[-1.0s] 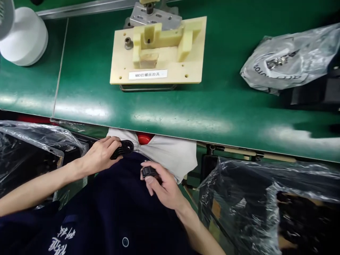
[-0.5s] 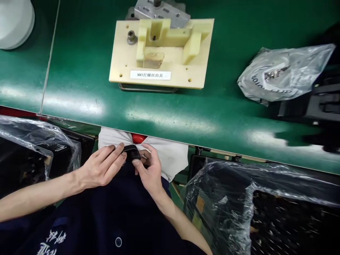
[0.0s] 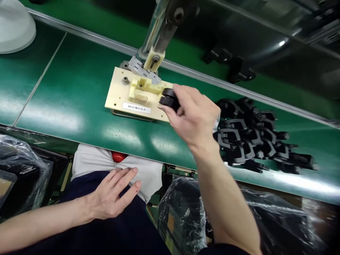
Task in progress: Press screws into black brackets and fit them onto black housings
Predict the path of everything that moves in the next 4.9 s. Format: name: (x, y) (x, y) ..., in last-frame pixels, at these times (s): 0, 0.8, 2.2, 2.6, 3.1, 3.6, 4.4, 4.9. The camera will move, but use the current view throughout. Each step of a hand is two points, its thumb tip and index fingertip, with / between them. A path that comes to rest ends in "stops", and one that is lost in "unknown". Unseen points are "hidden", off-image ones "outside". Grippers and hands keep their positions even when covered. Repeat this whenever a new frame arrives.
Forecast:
black curved bracket: (171, 100) (151, 91) stops
black knob with threaded stud: (166, 101) (142, 90) stops
small metal screw: hidden hidden hidden hidden hidden hidden (158, 138) (149, 128)
left hand: (128, 186)/(138, 183) (120, 129)/(128, 121) (129, 136)/(134, 133) (127, 138)/(132, 134) (127, 139)/(132, 135) (128, 137)/(131, 135) (155, 139)/(159, 140) (151, 125)/(147, 126)
right hand: (158, 105)/(166, 88) (177, 90)/(172, 89) (228, 124)/(217, 122) (230, 119)/(221, 116) (207, 122)/(205, 117) (213, 121)/(208, 121) (160, 139)/(158, 140) (153, 131)/(148, 132)

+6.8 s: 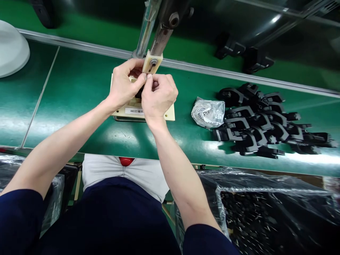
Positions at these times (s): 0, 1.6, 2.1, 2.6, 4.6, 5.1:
left hand: (152, 74)/(149, 66) (140, 84)/(142, 73) (128, 91)/(130, 75) (102, 126)/(105, 119) unknown

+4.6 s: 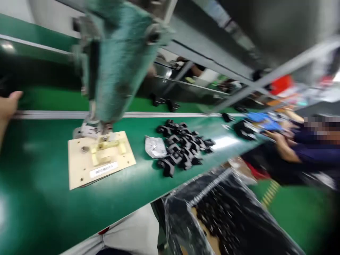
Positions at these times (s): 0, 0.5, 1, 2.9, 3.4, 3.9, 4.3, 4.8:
black knob with threaded stud: hidden outside (117, 248) outside outside outside outside outside
black rectangular housing: hidden hidden (39, 209) (32, 217) stops

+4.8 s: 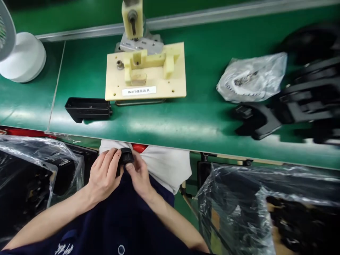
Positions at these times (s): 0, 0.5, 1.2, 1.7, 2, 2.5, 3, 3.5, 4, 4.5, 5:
black curved bracket: (124, 157) (143, 64) (144, 67) stops
black knob with threaded stud: (128, 160) (139, 68) (137, 72) stops
small metal screw: hidden hidden hidden hidden (252, 103) (154, 117) (147, 121) (138, 112) (133, 47) (133, 44) (136, 43)
left hand: (118, 159)/(122, 147) (130, 176)/(132, 164) (121, 138)/(123, 128) (130, 135)/(135, 127) (156, 127)/(156, 126) (153, 118)/(156, 120) (146, 115)/(147, 125) (134, 112)/(137, 119) (127, 46)/(130, 35) (134, 39)/(133, 34) (139, 40)/(133, 37)
right hand: (123, 163)/(125, 152) (136, 72)/(138, 53) (248, 83)/(243, 84) (283, 77)/(283, 79) (258, 98)/(255, 105) (157, 124)/(146, 119) (151, 123)/(148, 124) (140, 115)/(139, 119) (134, 44)/(132, 52) (134, 41)/(130, 49) (137, 34)/(138, 48)

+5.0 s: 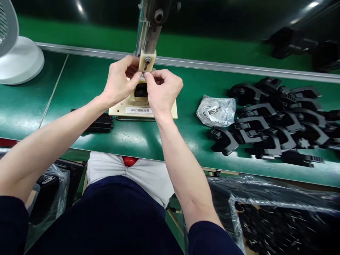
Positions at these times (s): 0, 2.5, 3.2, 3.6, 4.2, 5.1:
black curved bracket: (142, 89) (142, 89) (181, 119) (189, 143) (193, 129) (122, 146)
black rectangular housing: (97, 123) (97, 123) (91, 123) (85, 125) (90, 138) (108, 165)
left hand: (146, 72)/(141, 68) (83, 128)/(78, 109) (84, 130)/(80, 116) (76, 128)/(73, 121) (80, 116)/(103, 120) (112, 131)/(117, 151)

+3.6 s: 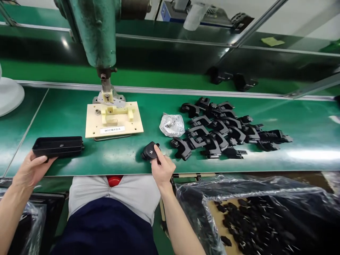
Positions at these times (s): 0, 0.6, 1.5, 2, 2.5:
black curved bracket: (151, 152) (148, 140) (91, 164) (92, 159) (120, 177)
black knob with threaded stud: hidden hidden hidden (106, 152) (138, 175)
black rectangular housing: (58, 147) (68, 158) (84, 180) (77, 161) (87, 179)
left hand: (50, 151)/(48, 145) (55, 140)/(78, 141) (84, 150)/(91, 168) (65, 146)/(83, 151) (98, 197)/(100, 160)
right hand: (156, 154)/(151, 145) (156, 141)/(152, 140) (104, 161)/(107, 167) (92, 174)/(96, 153) (101, 190)/(107, 179)

